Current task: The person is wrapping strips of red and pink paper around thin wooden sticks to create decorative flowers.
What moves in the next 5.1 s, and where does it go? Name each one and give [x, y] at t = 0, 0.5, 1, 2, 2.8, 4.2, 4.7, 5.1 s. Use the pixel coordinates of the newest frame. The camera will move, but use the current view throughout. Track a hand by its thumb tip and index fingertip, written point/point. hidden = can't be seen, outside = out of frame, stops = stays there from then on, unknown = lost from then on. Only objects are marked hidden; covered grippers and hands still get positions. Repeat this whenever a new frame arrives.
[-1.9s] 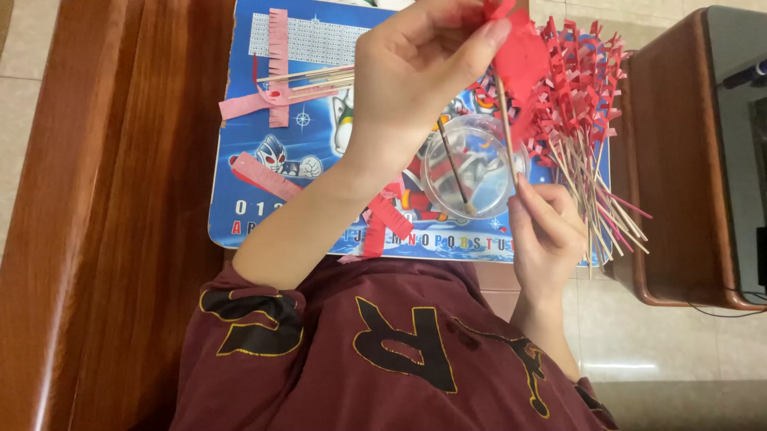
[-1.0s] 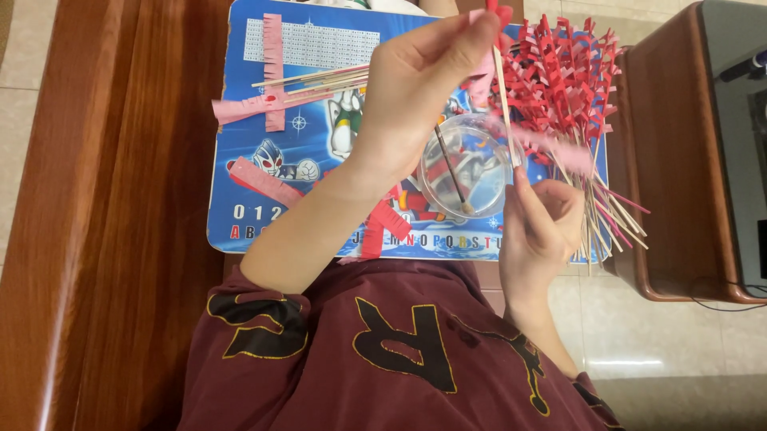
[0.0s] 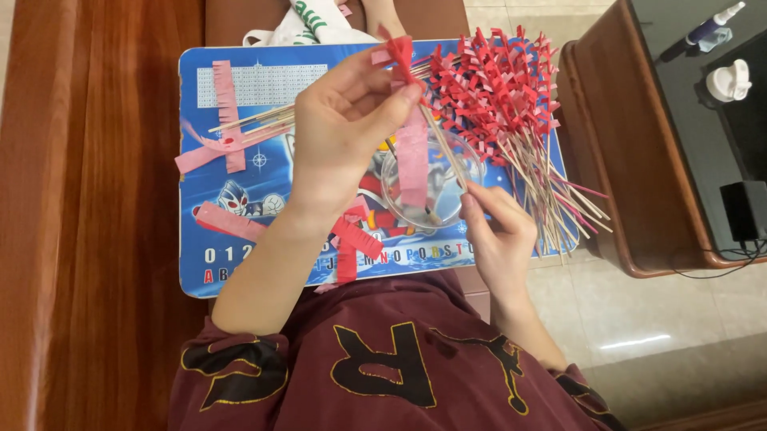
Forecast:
red and pink fringed paper strip: [410, 126] [415, 127] [420, 118] [436, 102] [443, 118] [429, 115] [428, 111] [415, 98]
left hand: [410, 96]/[405, 55] [414, 95]/[399, 43] [433, 111]/[417, 54] [420, 114]/[411, 74] [426, 124]/[429, 108] [438, 133]/[424, 94] [443, 136]/[427, 93] [436, 146]/[427, 103]

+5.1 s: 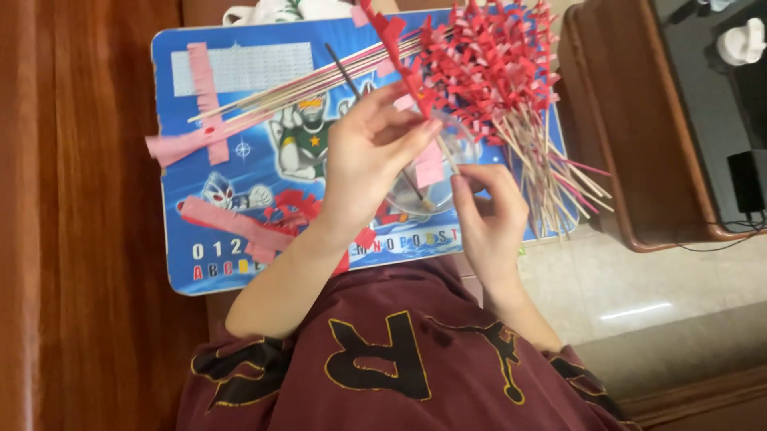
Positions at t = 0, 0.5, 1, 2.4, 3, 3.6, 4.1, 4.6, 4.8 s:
plain wooden stick: [416, 96] [412, 94] [428, 101] [353, 108] [367, 108] [370, 108] [383, 105] stops
red and pink fringed paper strip: [407, 78] [405, 77] [421, 87] [282, 110] [352, 97] [354, 97] [369, 92] [377, 96] [382, 96]
left hand: [431, 130]/[420, 83] [446, 140]/[433, 95] [448, 146]/[436, 99] [270, 96]/[252, 88] [388, 115]/[367, 92] [393, 121]/[368, 86] [399, 122]/[373, 81] [393, 124]/[376, 81] [394, 135]/[376, 81]
right hand: [454, 180]/[460, 170] [453, 180]/[464, 168] [465, 177]/[470, 169] [492, 140]/[476, 144] [458, 156]/[430, 140] [451, 156]/[438, 139] [441, 147]/[440, 132] [443, 144]/[444, 133] [442, 147]/[443, 137]

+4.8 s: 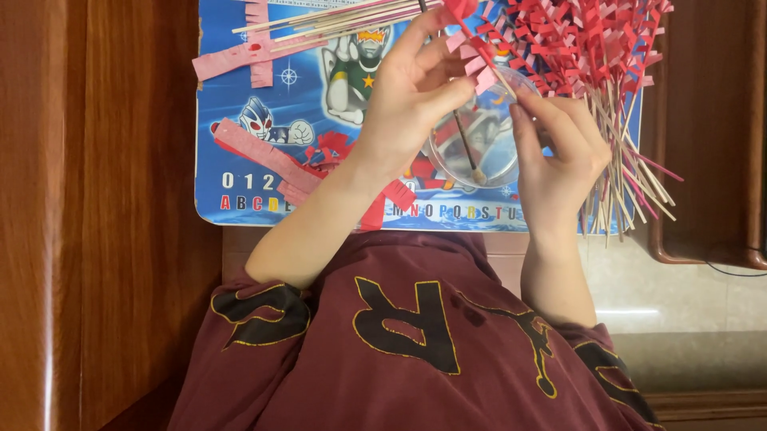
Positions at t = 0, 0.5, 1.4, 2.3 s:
plain wooden stick: [467, 38] [461, 53] [460, 31] [473, 41]
red and pink fringed paper strip: [465, 32] [457, 45] [453, 8] outside
left hand: [468, 84]/[461, 12] [484, 92]/[469, 25] [474, 77]/[483, 63] [473, 72]/[482, 66]
right hand: [516, 108]/[523, 97] [503, 119]/[510, 103] [495, 131]/[500, 112] [496, 139]/[509, 114]

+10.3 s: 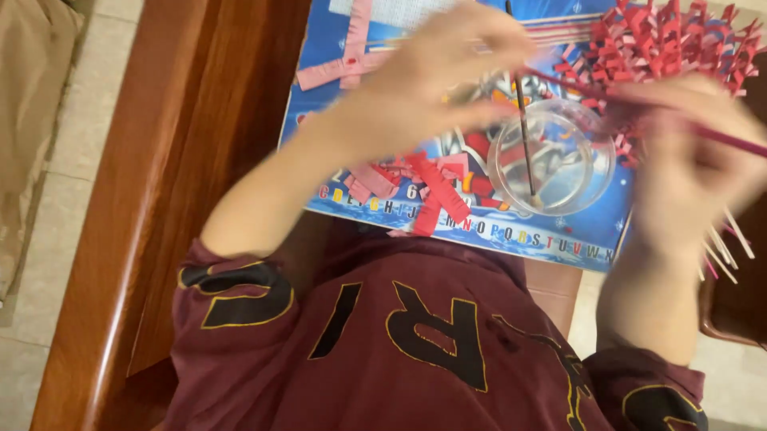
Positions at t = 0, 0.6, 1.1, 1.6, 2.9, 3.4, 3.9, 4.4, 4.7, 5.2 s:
pink-sided wooden stick: [647, 110] [708, 152] [700, 155] [711, 141] [443, 104] [464, 101] [490, 97] [521, 93] [537, 121] [553, 105]
pink fringed paper strip with red spot: [350, 66] [342, 66] [334, 57] [321, 49] [349, 66] [366, 84] [383, 102] [402, 122] [473, 148] [490, 141]
pink fringed paper strip: [358, 30] [358, 30] [358, 30] [347, 31] [335, 67] stops
left hand: [494, 109]/[513, 64] [304, 81]/[305, 72] [298, 63]/[298, 57] [310, 38]/[308, 22] [312, 82]/[304, 71] [249, 113]/[251, 117] [229, 142]/[239, 128] [423, 114]/[401, 105] [492, 143]/[467, 124] [500, 169]/[505, 125]
right hand: [651, 110]/[634, 99] [710, 141]/[691, 145] [713, 156]/[692, 159] outside/[756, 173] [398, 70]/[408, 75] unknown

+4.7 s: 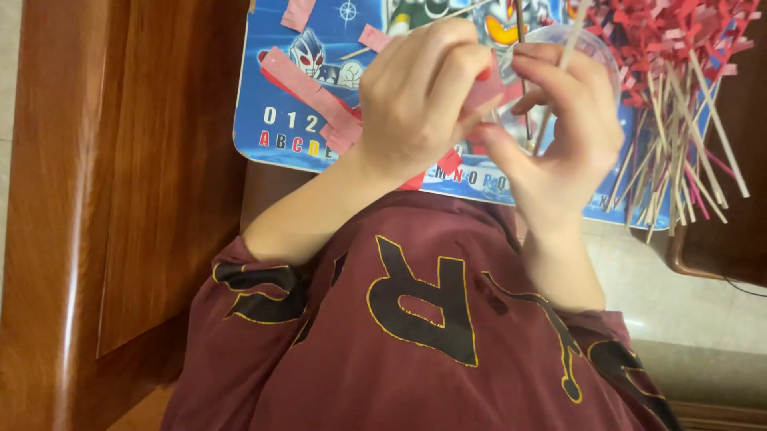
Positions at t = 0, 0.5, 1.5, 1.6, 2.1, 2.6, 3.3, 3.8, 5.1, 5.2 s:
pink-sided wooden stick: [566, 57] [579, 40] [615, 17] [613, 15] [577, 23] [519, 22] [515, 35] [521, 26] [508, 48] [508, 52]
pink fringed paper strip with red spot: [482, 91] [501, 84] [512, 115] [533, 72] [483, 36] outside outside outside [524, 34] [526, 41]
left hand: [505, 86]/[482, 59] [512, 117]/[532, 60] [544, 111]/[546, 78] [542, 98]/[543, 71] outside outside outside outside outside outside
right hand: [484, 113]/[519, 66] [532, 91]/[544, 84] [563, 86]/[575, 73] [562, 84]/[575, 73] [557, 132]/[583, 86] [506, 148]/[523, 103] [502, 147]/[518, 106] [499, 147]/[518, 105] [500, 167]/[510, 130] [503, 167]/[509, 128]

